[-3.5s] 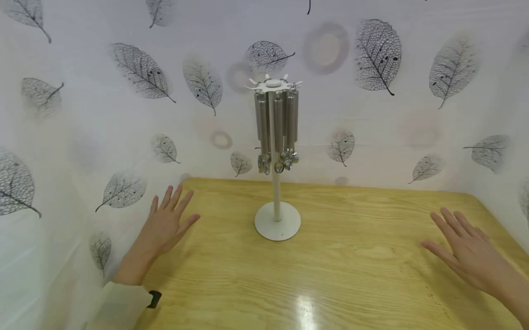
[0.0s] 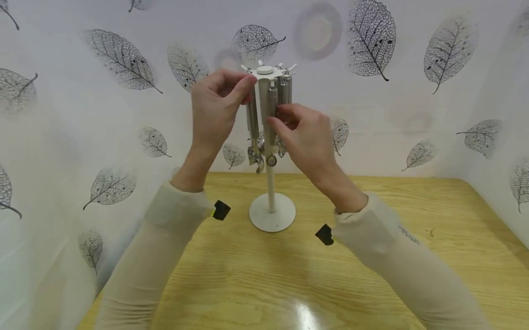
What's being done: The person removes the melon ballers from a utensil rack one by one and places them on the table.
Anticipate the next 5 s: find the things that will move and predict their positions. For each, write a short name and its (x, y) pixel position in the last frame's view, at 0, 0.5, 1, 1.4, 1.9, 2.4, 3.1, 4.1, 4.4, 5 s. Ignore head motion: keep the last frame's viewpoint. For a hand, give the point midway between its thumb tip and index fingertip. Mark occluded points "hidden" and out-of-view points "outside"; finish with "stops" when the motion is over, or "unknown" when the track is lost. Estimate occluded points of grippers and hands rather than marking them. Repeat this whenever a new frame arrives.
small steel melon baller: (273, 122) (273, 124) (274, 125) (271, 123) (278, 120) (314, 134) (358, 158) (349, 194) (345, 204) (338, 218)
right hand: (269, 115) (267, 119) (266, 120) (265, 118) (276, 116) (312, 129) (354, 155) (346, 188) (342, 197) (335, 210)

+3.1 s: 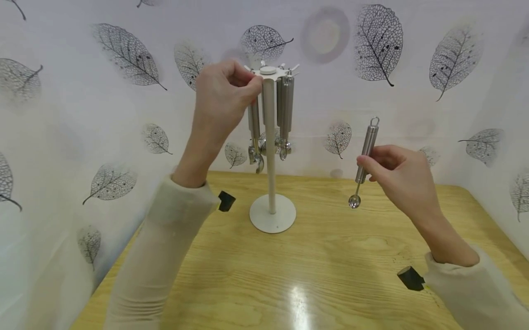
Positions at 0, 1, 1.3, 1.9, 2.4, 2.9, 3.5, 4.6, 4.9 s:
small steel melon baller: (365, 161) (353, 197) (349, 207) (340, 221) (333, 224) (314, 221) stops
right hand: (360, 158) (349, 191) (345, 200) (337, 213) (330, 216) (311, 215) stops

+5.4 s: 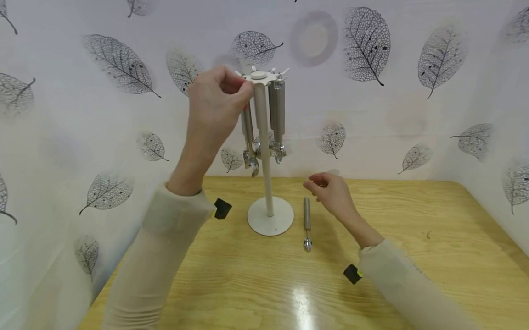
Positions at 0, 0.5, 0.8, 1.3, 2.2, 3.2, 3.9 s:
oval steel melon baller: (279, 119) (279, 119) (279, 119) (274, 120) (277, 121) (329, 140) (361, 168)
right hand: (306, 182) (299, 142) (291, 130) (272, 122) (272, 122) (323, 141) (355, 170)

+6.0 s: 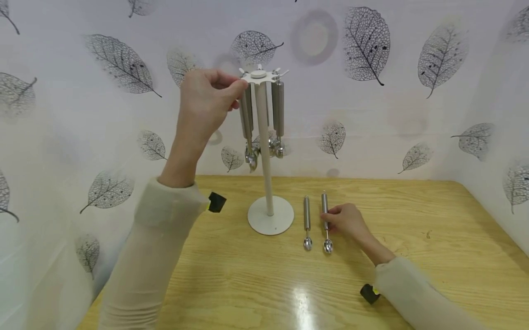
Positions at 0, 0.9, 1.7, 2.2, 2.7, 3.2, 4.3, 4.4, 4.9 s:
left hand: (245, 85) (245, 85) (245, 85) (245, 85) (244, 85) (244, 83) (239, 77) (238, 76) (227, 71)
right hand: (323, 218) (317, 221) (316, 220) (316, 220) (320, 218) (326, 199) (292, 132) (288, 128) (282, 124)

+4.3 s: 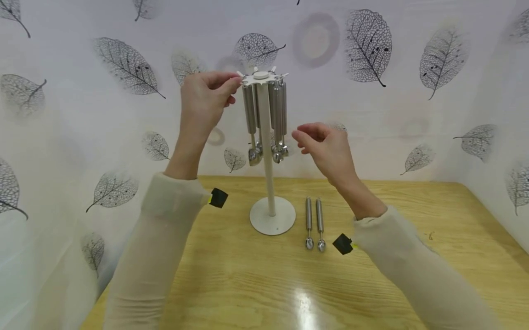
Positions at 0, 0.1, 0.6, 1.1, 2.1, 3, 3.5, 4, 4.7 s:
large round steel melon baller: (278, 120) (278, 120) (278, 120) (278, 120) (270, 123) (279, 121) (302, 130) (337, 152) (354, 192)
left hand: (241, 79) (241, 78) (230, 73) (245, 78) (243, 82) stops
right hand: (294, 133) (290, 129) (284, 125) (281, 121) (268, 118) (273, 115) (298, 126) (334, 148) (352, 186)

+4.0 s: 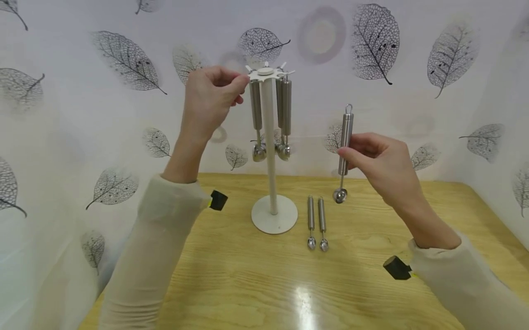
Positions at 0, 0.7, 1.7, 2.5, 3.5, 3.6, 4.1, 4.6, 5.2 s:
large round steel melon baller: (345, 152) (359, 193) (342, 222) (337, 225) stops
right hand: (340, 147) (357, 185) (339, 215) (334, 218) (336, 215) (339, 211) (341, 189) (335, 170) (332, 154)

